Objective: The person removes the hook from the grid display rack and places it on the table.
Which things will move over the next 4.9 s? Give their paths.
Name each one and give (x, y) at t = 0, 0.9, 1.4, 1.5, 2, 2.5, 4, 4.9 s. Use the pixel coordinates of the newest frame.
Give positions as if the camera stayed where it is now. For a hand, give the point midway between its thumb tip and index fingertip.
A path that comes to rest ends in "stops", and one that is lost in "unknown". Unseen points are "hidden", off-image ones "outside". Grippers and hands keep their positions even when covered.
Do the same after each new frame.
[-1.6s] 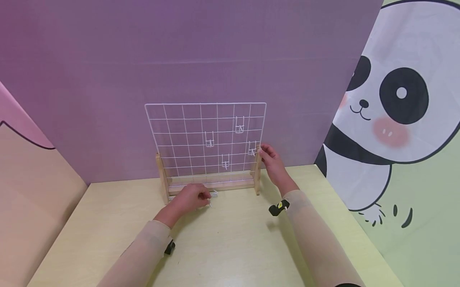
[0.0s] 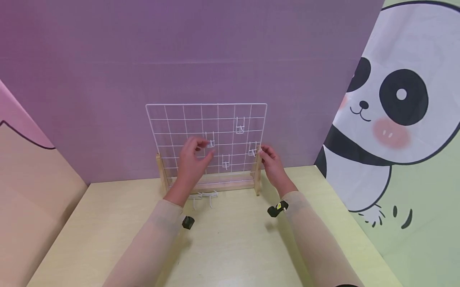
white wire hook: (211, 141) (211, 141) (209, 140) (209, 139) (210, 138) (211, 137) (207, 147) (206, 156)
left hand: (206, 147) (208, 147) (206, 145) (206, 144) (204, 139) (205, 138) (200, 150) (200, 157)

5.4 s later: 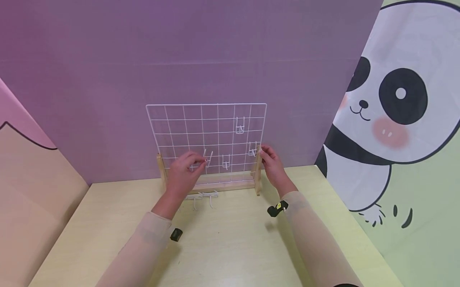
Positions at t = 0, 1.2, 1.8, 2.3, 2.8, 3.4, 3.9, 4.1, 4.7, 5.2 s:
white wire hook: (208, 159) (214, 170) (219, 176) (223, 180) (226, 183) (228, 186) (229, 187) (229, 187) stops
left hand: (201, 162) (205, 172) (210, 176) (215, 181) (219, 183) (220, 186) (219, 188) (219, 189) (220, 191) (219, 192)

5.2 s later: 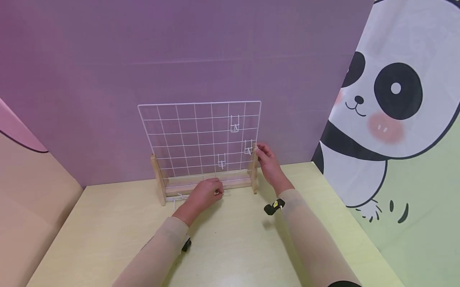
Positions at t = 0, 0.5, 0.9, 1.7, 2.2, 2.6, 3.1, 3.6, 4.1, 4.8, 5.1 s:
left hand: (215, 192) (214, 193) (217, 196) (216, 198) (216, 197) (217, 185) (216, 171) (218, 167) (218, 168) (217, 164) (216, 161)

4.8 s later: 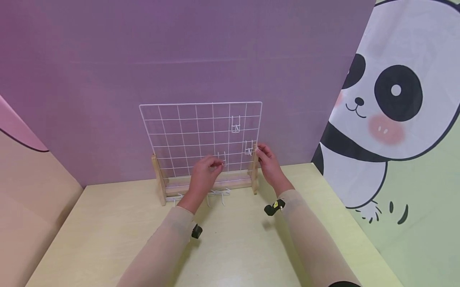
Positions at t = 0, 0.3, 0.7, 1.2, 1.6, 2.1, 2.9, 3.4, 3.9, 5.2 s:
white wire hook: (222, 161) (222, 159) (223, 157) (225, 159) (229, 160) (234, 161) (238, 168) (241, 173) (242, 179) (242, 185)
left hand: (218, 165) (217, 162) (218, 160) (218, 160) (221, 162) (225, 164) (230, 171) (231, 175) (232, 179) (233, 185)

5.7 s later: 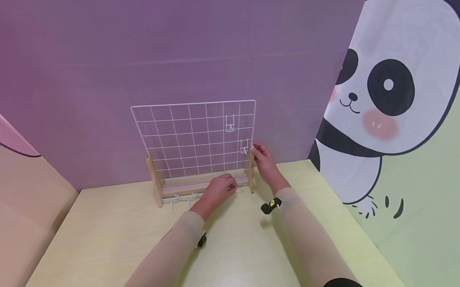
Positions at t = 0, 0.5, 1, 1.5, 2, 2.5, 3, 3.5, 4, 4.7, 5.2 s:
left hand: (230, 187) (229, 189) (230, 192) (232, 194) (232, 194) (232, 193) (230, 184) (224, 157) (224, 137) (227, 130) (226, 126)

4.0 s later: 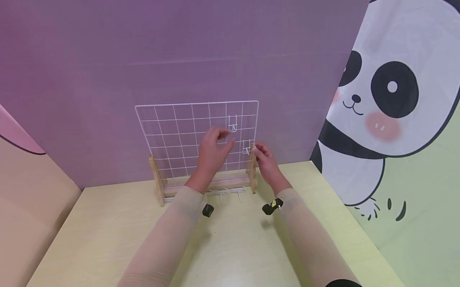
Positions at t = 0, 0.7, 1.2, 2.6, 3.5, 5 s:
white wire hook: (233, 125) (233, 125) (234, 125) (224, 131) (213, 151) (188, 181)
left hand: (226, 137) (230, 130) (228, 127) (217, 132) (205, 152) (180, 183)

